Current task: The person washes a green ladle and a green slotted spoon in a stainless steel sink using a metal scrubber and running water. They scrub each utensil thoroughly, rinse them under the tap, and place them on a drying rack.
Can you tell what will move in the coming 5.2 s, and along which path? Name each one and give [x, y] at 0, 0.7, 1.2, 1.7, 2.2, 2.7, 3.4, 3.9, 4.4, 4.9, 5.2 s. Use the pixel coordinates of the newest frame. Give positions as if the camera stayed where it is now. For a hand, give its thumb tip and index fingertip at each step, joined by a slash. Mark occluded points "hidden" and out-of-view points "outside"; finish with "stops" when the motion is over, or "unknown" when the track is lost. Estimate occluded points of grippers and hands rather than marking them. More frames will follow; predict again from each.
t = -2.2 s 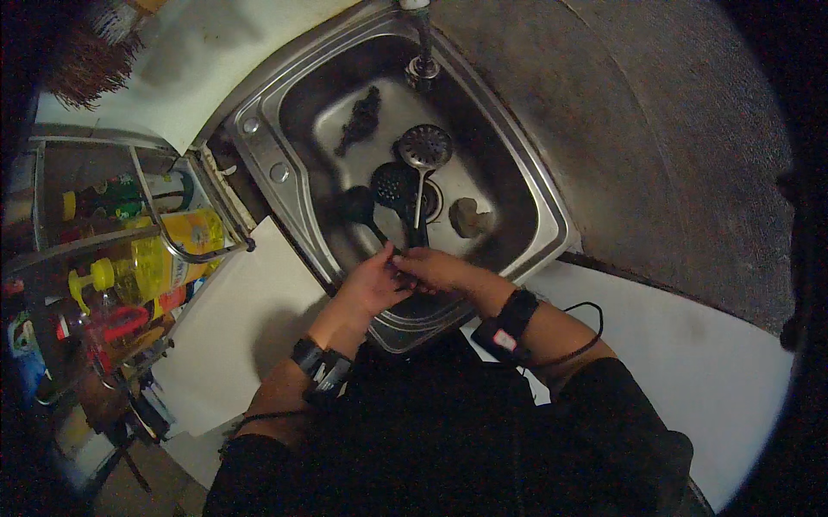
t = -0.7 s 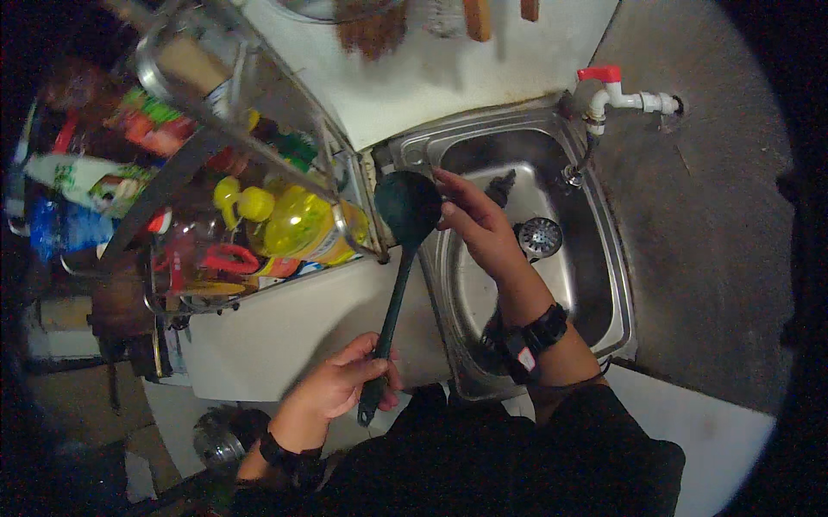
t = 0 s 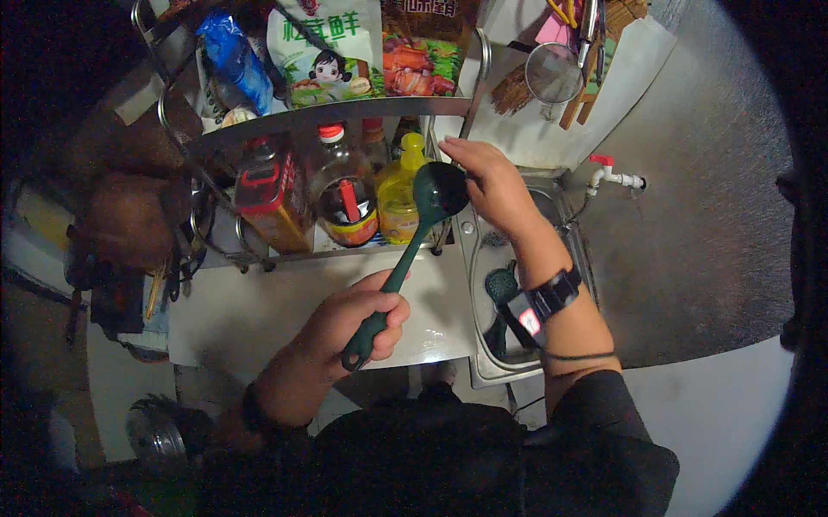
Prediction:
green ladle: [414, 246] [383, 254] [393, 264] [493, 265] [496, 254] [489, 260] [510, 277] [515, 284] [528, 282] [529, 293] [533, 282]
steel wool scrubber: [495, 238] [495, 238] [495, 238] [495, 238] [496, 232] [505, 233] [520, 263] [527, 274] [544, 265] [529, 265] [535, 258]
left hand: [390, 295]/[414, 274] [369, 296]/[382, 282] [378, 308]/[393, 292] [477, 302]/[482, 288] [495, 287]/[490, 279] [485, 283]/[488, 283] [502, 298]/[499, 293] [506, 309]/[503, 301] [516, 304]/[516, 299] [525, 315]/[521, 304] [525, 310]/[525, 299]
right hand: [470, 179]/[448, 144] [424, 147]/[417, 143] [474, 167]/[446, 137] [533, 296]/[531, 290] [490, 241]/[493, 228] [502, 236]/[503, 232] [524, 270]/[522, 258] [526, 278]/[524, 276] [542, 272]/[552, 262] [531, 271]/[534, 260] [538, 265]/[539, 250]

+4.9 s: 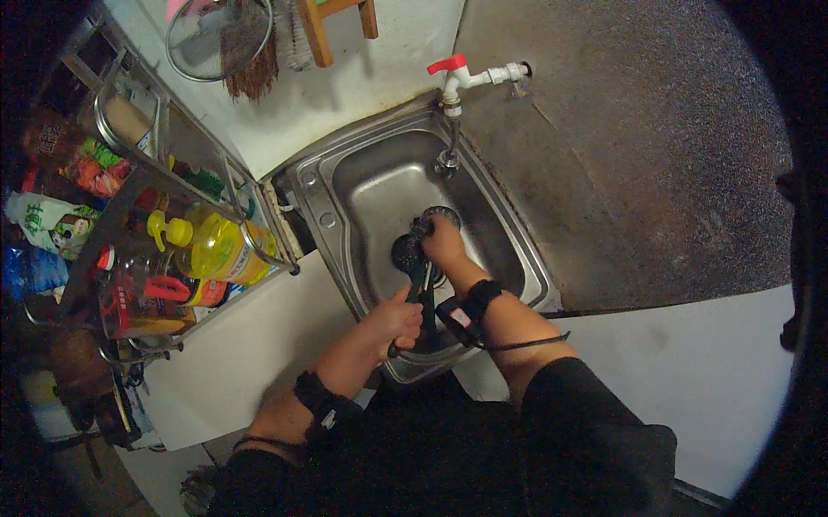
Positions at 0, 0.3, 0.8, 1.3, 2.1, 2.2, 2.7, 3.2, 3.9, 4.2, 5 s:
green ladle: [419, 274] [417, 260] [414, 262] [413, 258] [411, 246] [412, 245] [403, 239] [408, 237] [398, 244] [398, 236] [398, 235]
steel wool scrubber: [422, 229] [422, 221] [421, 223] [429, 215] [422, 206] [422, 205] [460, 186] [487, 183] [451, 200] [436, 206] [440, 189]
left hand: [419, 305]/[417, 288] [415, 302]/[418, 282] [410, 301]/[405, 279] [411, 304]/[404, 276] [407, 291]/[403, 264] [405, 290]/[400, 263] [389, 283]/[398, 260] [394, 282]/[405, 259] [385, 297]/[384, 260] [388, 293]/[384, 260] [380, 292]/[382, 259]
right hand: [428, 235]/[427, 219] [431, 227]/[425, 208] [424, 227]/[423, 208] [424, 221]/[426, 208] [428, 211]/[423, 195] [429, 210]/[425, 196] [464, 179]/[466, 172] [489, 176]/[489, 163] [445, 200]/[453, 192] [433, 203]/[432, 207] [437, 190]/[446, 184]

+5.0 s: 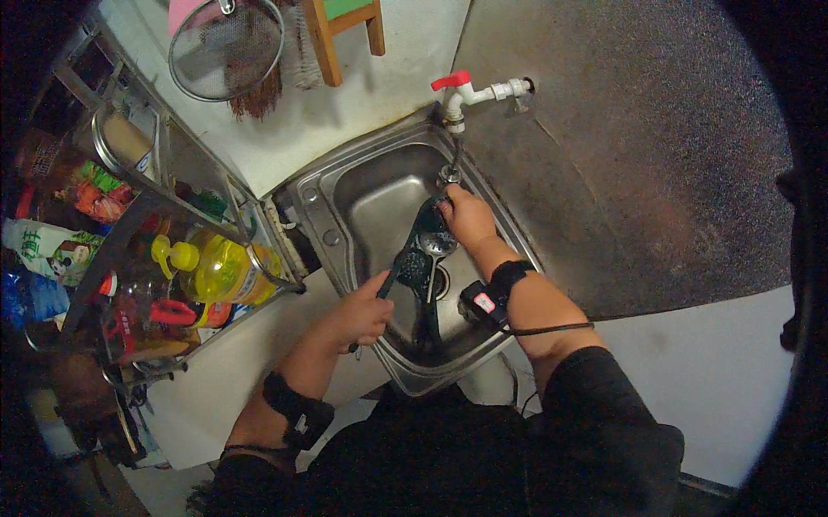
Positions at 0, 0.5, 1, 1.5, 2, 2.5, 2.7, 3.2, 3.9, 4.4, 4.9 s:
green ladle: [405, 252] [408, 252] [425, 247] [415, 240] [424, 260] [417, 245] [416, 244] [411, 245] [412, 257] [421, 261] [411, 269]
steel wool scrubber: [444, 204] [423, 240] [444, 216] [402, 252] [430, 227] [398, 259] [399, 259] [397, 261] [448, 227] [427, 218] [432, 225]
left hand: [390, 310]/[389, 276] [400, 301]/[401, 274] [409, 275]/[425, 286] [406, 277]/[405, 292] [419, 290]/[417, 302] [397, 276]/[399, 295] [404, 283]/[406, 303] [398, 285]/[398, 306] [408, 299]/[406, 316] [406, 302]/[410, 322] [405, 285]/[408, 297]
right hand: [440, 206]/[449, 199] [427, 216]/[416, 227] [450, 198]/[439, 206] [403, 255]/[398, 258] [432, 223]/[430, 230] [392, 267]/[392, 272] [402, 252]/[402, 259] [397, 256]/[399, 259] [448, 227]/[448, 231] [425, 220]/[420, 223] [423, 236]/[425, 236]

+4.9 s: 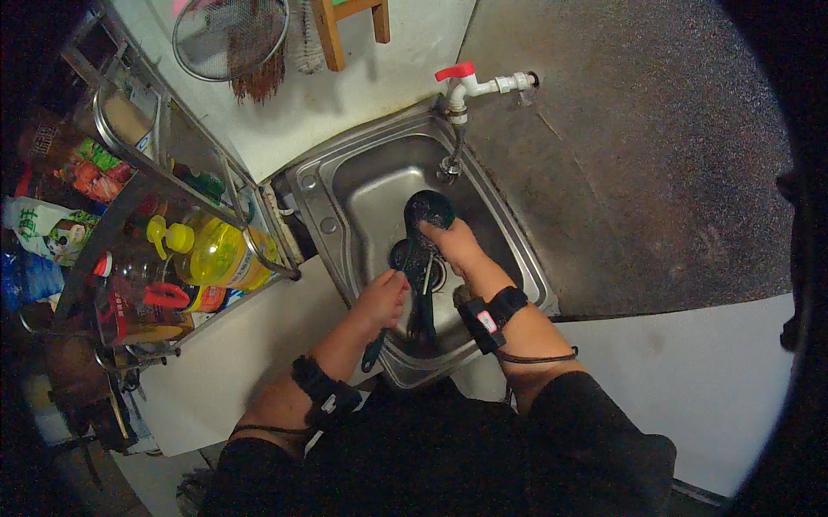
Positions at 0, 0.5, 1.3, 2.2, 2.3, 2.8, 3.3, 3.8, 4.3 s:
green ladle: [408, 258] [400, 265] [406, 263] [418, 249] [419, 246] [415, 223] [425, 239] [423, 244] [416, 234]
steel wool scrubber: [431, 216] [419, 201] [442, 229] [450, 220] [452, 213] [480, 192] [439, 197] [448, 191] [518, 182]
left hand: [401, 275]/[404, 287] [392, 285]/[384, 291] [400, 285]/[395, 298] [418, 266]/[414, 282] [419, 256]/[417, 273] [408, 224]/[420, 236] [424, 258]/[420, 237] [426, 266]/[418, 237] [413, 253]/[415, 232]
right hand: [421, 226]/[423, 227] [423, 238]/[421, 233] [450, 241]/[449, 216] [453, 214]/[447, 211] [453, 209]/[446, 209] [479, 199]/[493, 179] [444, 209]/[441, 189] [446, 207]/[439, 188] [510, 190]/[514, 165]

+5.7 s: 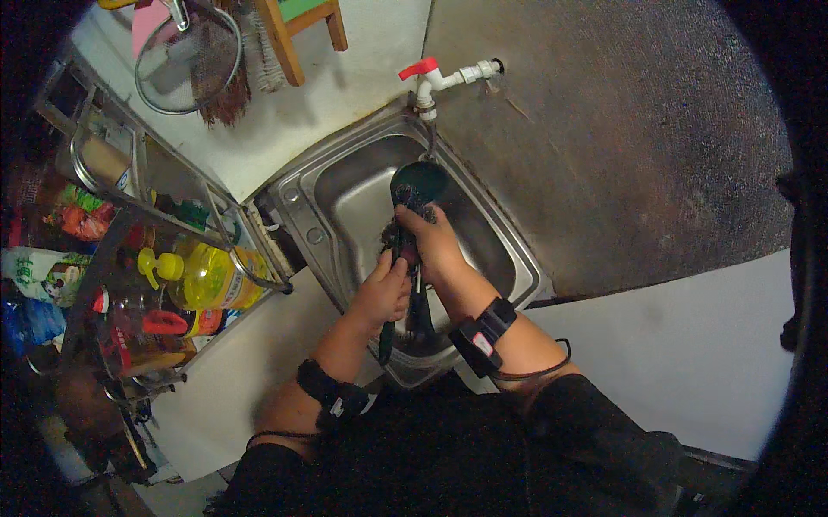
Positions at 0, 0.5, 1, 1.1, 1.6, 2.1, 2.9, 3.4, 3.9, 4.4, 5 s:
green ladle: [397, 246] [390, 247] [389, 243] [383, 244] [401, 248] [393, 261] [414, 252] [397, 227] [414, 233] [407, 261] [412, 258]
steel wool scrubber: [410, 213] [431, 188] [437, 183] [438, 173] [414, 197] [412, 225] [465, 207] [455, 218] [464, 175] [426, 217] [458, 212]
left hand: [404, 263]/[405, 254] [397, 267]/[396, 279] [389, 266]/[382, 260] [386, 263]/[383, 268] [404, 263]/[404, 276] [400, 277]/[392, 283] [416, 281]/[411, 295] [395, 242]/[396, 259] [412, 252]/[418, 269] [408, 280]/[407, 298] [406, 285]/[403, 302]
right hand: [405, 210]/[406, 205] [427, 190]/[438, 172] [440, 184]/[434, 164] [450, 170]/[447, 149] [427, 193]/[412, 174] [428, 229]/[419, 223] [451, 196]/[455, 188] [450, 200]/[447, 199] [469, 188]/[468, 150] [432, 231]/[428, 226] [457, 210]/[457, 192]

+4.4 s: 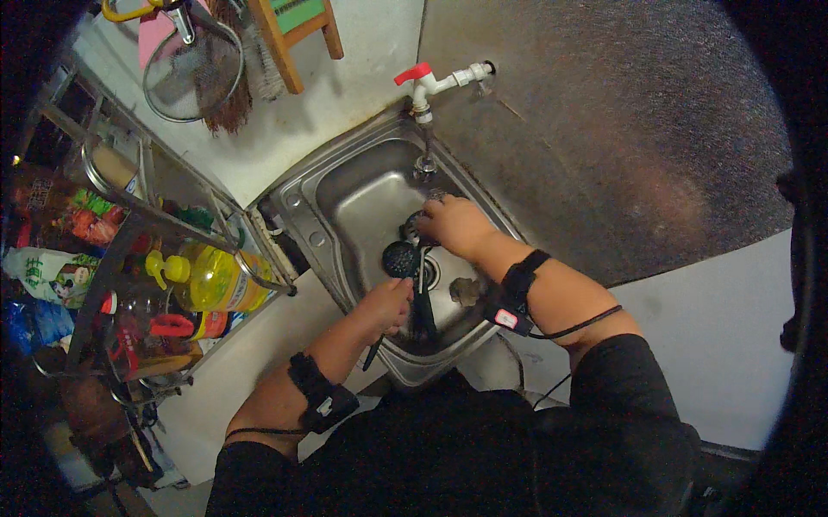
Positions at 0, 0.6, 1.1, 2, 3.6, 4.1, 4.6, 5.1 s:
green ladle: [408, 261] [411, 257] [419, 256] [412, 238] [408, 261] [401, 242] [412, 253] [408, 236]
steel wool scrubber: [424, 217] [456, 211] [468, 204] [432, 187] [431, 229] [470, 177] [456, 201] [429, 214]
left hand: [409, 280]/[408, 297] [406, 283]/[404, 300] [416, 279]/[413, 301] [405, 247]/[424, 254] [417, 278]/[417, 287] [396, 260]/[402, 272] [405, 272]/[399, 264] [428, 244]/[425, 246]
right hand: [431, 231]/[427, 226] [454, 210]/[453, 192] [452, 198]/[462, 187] [445, 198]/[447, 177] [431, 229]/[429, 222] [477, 177]/[467, 154] [453, 179]/[449, 184] [423, 218]/[431, 197]

